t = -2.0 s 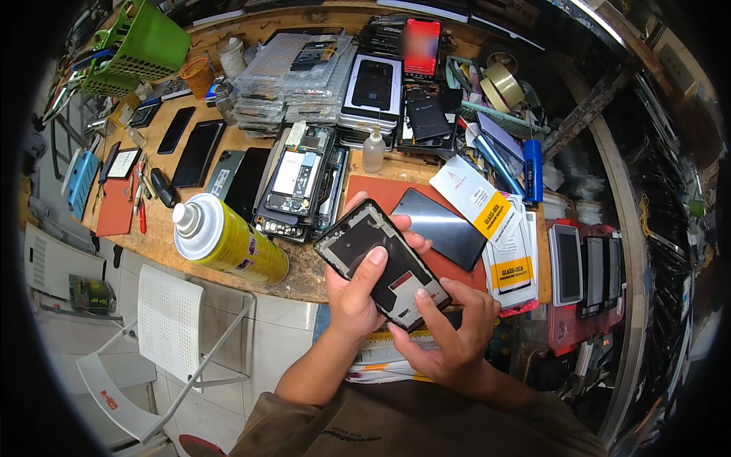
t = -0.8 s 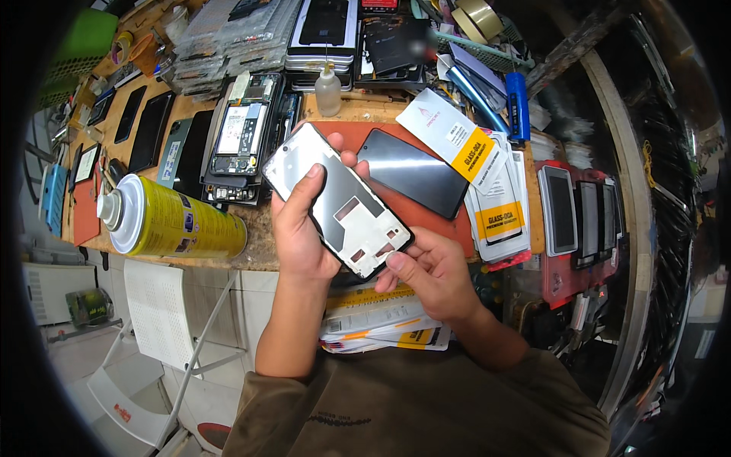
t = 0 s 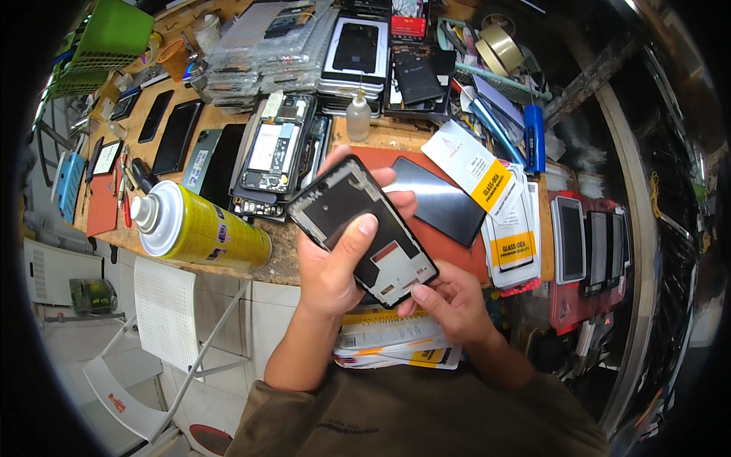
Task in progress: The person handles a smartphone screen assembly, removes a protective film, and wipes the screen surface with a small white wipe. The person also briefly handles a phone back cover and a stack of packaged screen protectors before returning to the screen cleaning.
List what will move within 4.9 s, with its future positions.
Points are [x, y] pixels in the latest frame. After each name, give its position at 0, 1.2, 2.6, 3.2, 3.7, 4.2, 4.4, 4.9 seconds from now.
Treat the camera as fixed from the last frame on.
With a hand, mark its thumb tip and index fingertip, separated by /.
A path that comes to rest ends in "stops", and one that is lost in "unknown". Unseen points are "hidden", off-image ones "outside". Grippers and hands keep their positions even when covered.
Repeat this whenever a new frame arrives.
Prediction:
left hand: [374, 216]/[340, 147] [381, 215]/[347, 153] [336, 212]/[343, 163] [340, 219]/[326, 187] [342, 205]/[337, 181] [344, 203]/[336, 184] [347, 204]/[336, 184] [301, 206]/[349, 170]

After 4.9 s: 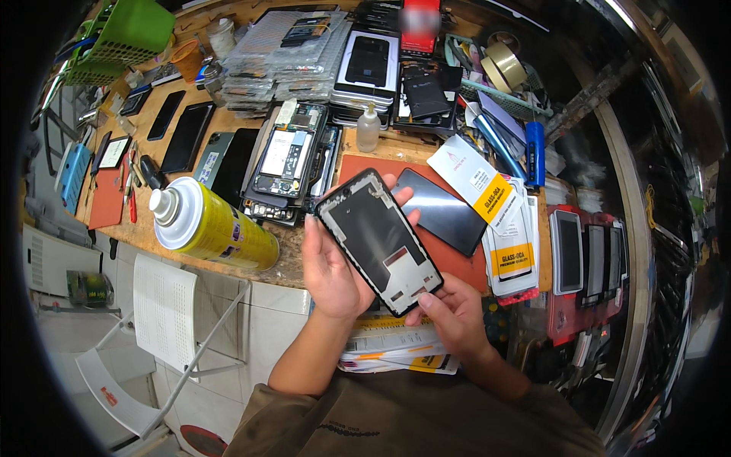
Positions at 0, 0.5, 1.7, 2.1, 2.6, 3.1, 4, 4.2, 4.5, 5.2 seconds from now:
black and silver phone frame: [378, 242] [361, 256] [371, 243] [351, 235] [382, 232] stops
clear glass panel with black border: [378, 242] [350, 256] [376, 229] [465, 157] [504, 153] [389, 316] [465, 302] [448, 313] [448, 303] [448, 277]
white and yellow Glass-OCA sleeve: [472, 181] [472, 181] [472, 181] [465, 178] [508, 162] [307, 220] [405, 333] [418, 341] [414, 349] [449, 277]
left hand: [313, 210]/[360, 178] [322, 265]/[315, 196] [292, 227]/[316, 178] [322, 195]/[315, 177] [349, 210]/[343, 204] [291, 219]/[269, 179] [395, 329]/[396, 303] [411, 347]/[412, 328] [410, 359]/[405, 340] [430, 253]/[425, 215]
right hand: [418, 300]/[409, 283] [367, 331]/[384, 276] [402, 304]/[410, 285] [486, 186]/[488, 183] [528, 182]/[532, 181] [441, 333]/[442, 313] [530, 298]/[530, 280] [505, 321]/[505, 296] [453, 352]/[468, 312] [536, 250]/[536, 253]

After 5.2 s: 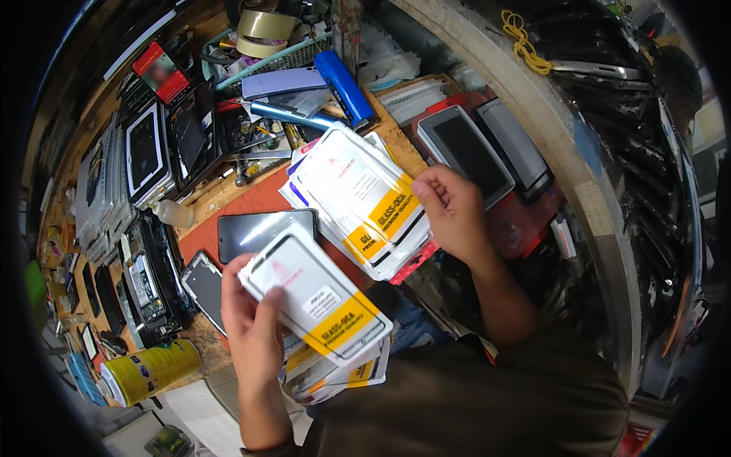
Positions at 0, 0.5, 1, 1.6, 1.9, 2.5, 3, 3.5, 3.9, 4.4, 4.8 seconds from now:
clear glass panel with black border: [316, 292] [360, 200] [368, 206] stops
white and yellow Glass-OCA sleeve: [316, 292] [360, 200] [367, 208] stops
white and yellow Glass-OCA sleeve: [365, 190] [426, 135] [279, 323] [240, 338] [267, 350] [280, 358] [265, 389] [270, 355] [226, 353] [289, 158] [239, 130]
clear glass panel with black border: [365, 190] [426, 135] [279, 323] [247, 333] [276, 345] [289, 353] [276, 384] [282, 349] [238, 346] [217, 325] [230, 323]
left hand: [275, 288]/[252, 254] [299, 165]/[285, 136] [206, 320]/[203, 311] [196, 337]/[198, 318] [251, 341]/[254, 326] [242, 336]/[255, 322] [297, 408]/[294, 408] [273, 368]/[267, 355] [213, 353]/[214, 341] [183, 345]/[191, 332] [194, 310]/[195, 302]
right hand: [417, 185]/[421, 188] [465, 184]/[466, 152] [341, 331]/[326, 312] [331, 315]/[324, 309] [304, 314]/[293, 303] [283, 320]/[280, 315] [284, 336]/[288, 334] [274, 302]/[278, 303] [324, 346]/[312, 340] [375, 133]/[352, 119] [299, 332]/[279, 288]

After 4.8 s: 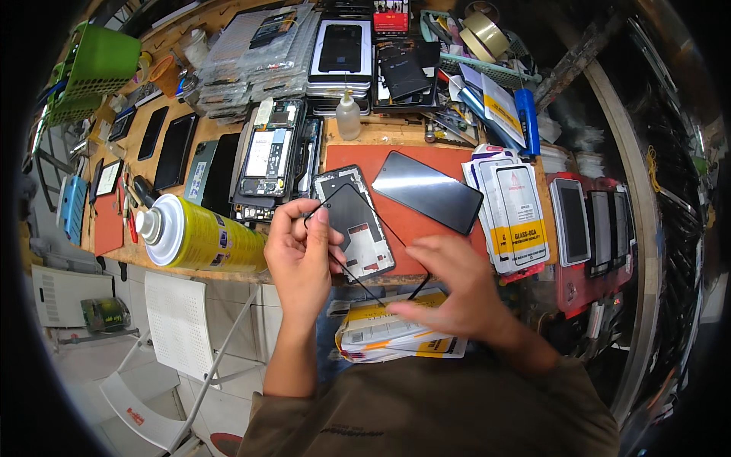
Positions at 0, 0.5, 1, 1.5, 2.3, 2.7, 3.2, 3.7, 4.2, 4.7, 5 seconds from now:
black and silver phone frame: [355, 223] [356, 220] [345, 233] [341, 240] [349, 249] [348, 251] [347, 253] [349, 252] [351, 252] stops
clear glass panel with black border: [368, 244] [371, 225] [345, 233] [340, 240] [348, 250] [347, 252] [346, 253] [348, 252] [351, 253] stops
left hand: [322, 213]/[318, 206] [338, 219]/[310, 191] [258, 230]/[306, 165] [254, 243]/[295, 177] [258, 249]/[302, 180] [253, 253]/[298, 182] [257, 253]/[296, 182] [258, 256]/[302, 185] [258, 252]/[314, 187] [265, 241]/[309, 187] [263, 247]/[303, 192]
right hand: [412, 286]/[426, 238] [404, 284]/[414, 239] [378, 294]/[390, 253] [381, 303]/[391, 262] [387, 314]/[399, 275] [385, 314]/[399, 278] [387, 315]/[400, 281] [388, 314]/[400, 276] [388, 315]/[400, 277] [393, 319]/[401, 279] [392, 320]/[400, 281]

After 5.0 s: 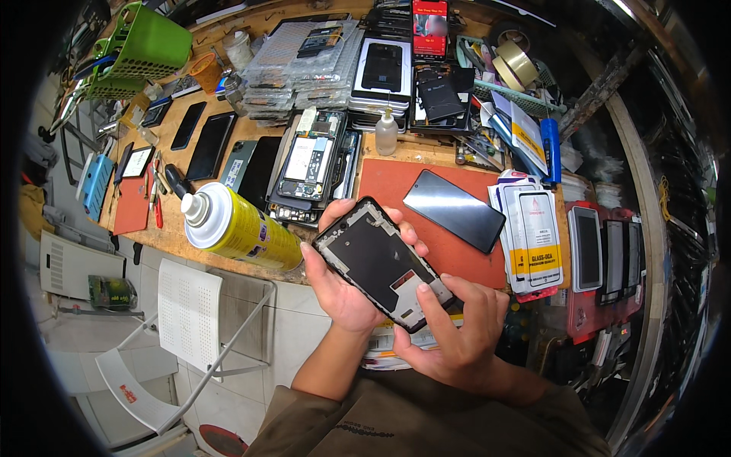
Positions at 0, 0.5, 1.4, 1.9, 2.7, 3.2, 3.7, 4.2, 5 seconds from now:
black and silver phone frame: [383, 263] [387, 262] [390, 263] [392, 264] [379, 240] [385, 239] [381, 242] [396, 250] [406, 265]
clear glass panel with black border: [383, 263] [387, 262] [390, 263] [392, 264] [379, 240] [385, 239] [381, 242] [396, 250] [406, 265]
left hand: [299, 244]/[344, 197] [370, 238]/[359, 188] [374, 240]/[369, 190] [374, 238]/[372, 191] [345, 197]/[354, 169] [350, 200]/[357, 164] [343, 203]/[349, 160] [395, 220]/[376, 167] [423, 247]/[413, 191]
right hand: [410, 328]/[424, 290] [415, 329]/[429, 290] [415, 329]/[432, 292] [417, 329]/[433, 292] [442, 293]/[431, 265] [439, 290]/[424, 276] [433, 295]/[419, 280] [446, 272]/[429, 270] [445, 292]/[446, 295]

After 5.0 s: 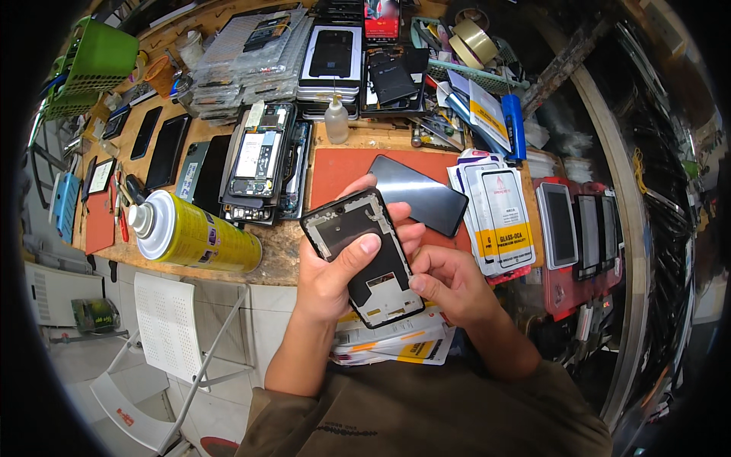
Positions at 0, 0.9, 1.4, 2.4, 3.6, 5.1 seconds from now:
black and silver phone frame: [363, 257] [376, 272] [388, 274] [370, 254] [353, 256] [359, 252]
clear glass panel with black border: [363, 257] [376, 272] [388, 274] [370, 254] [353, 256] [359, 252]
left hand: [376, 237]/[365, 179] [386, 249]/[382, 194] [402, 254]/[391, 218] [377, 226]/[360, 179] [250, 234]/[313, 172] [353, 226]/[336, 175]
right hand: [409, 281]/[410, 284] [438, 235]/[427, 221] [420, 239]/[409, 232] [413, 283]/[428, 250] [400, 338]/[404, 296] [405, 325]/[406, 289]

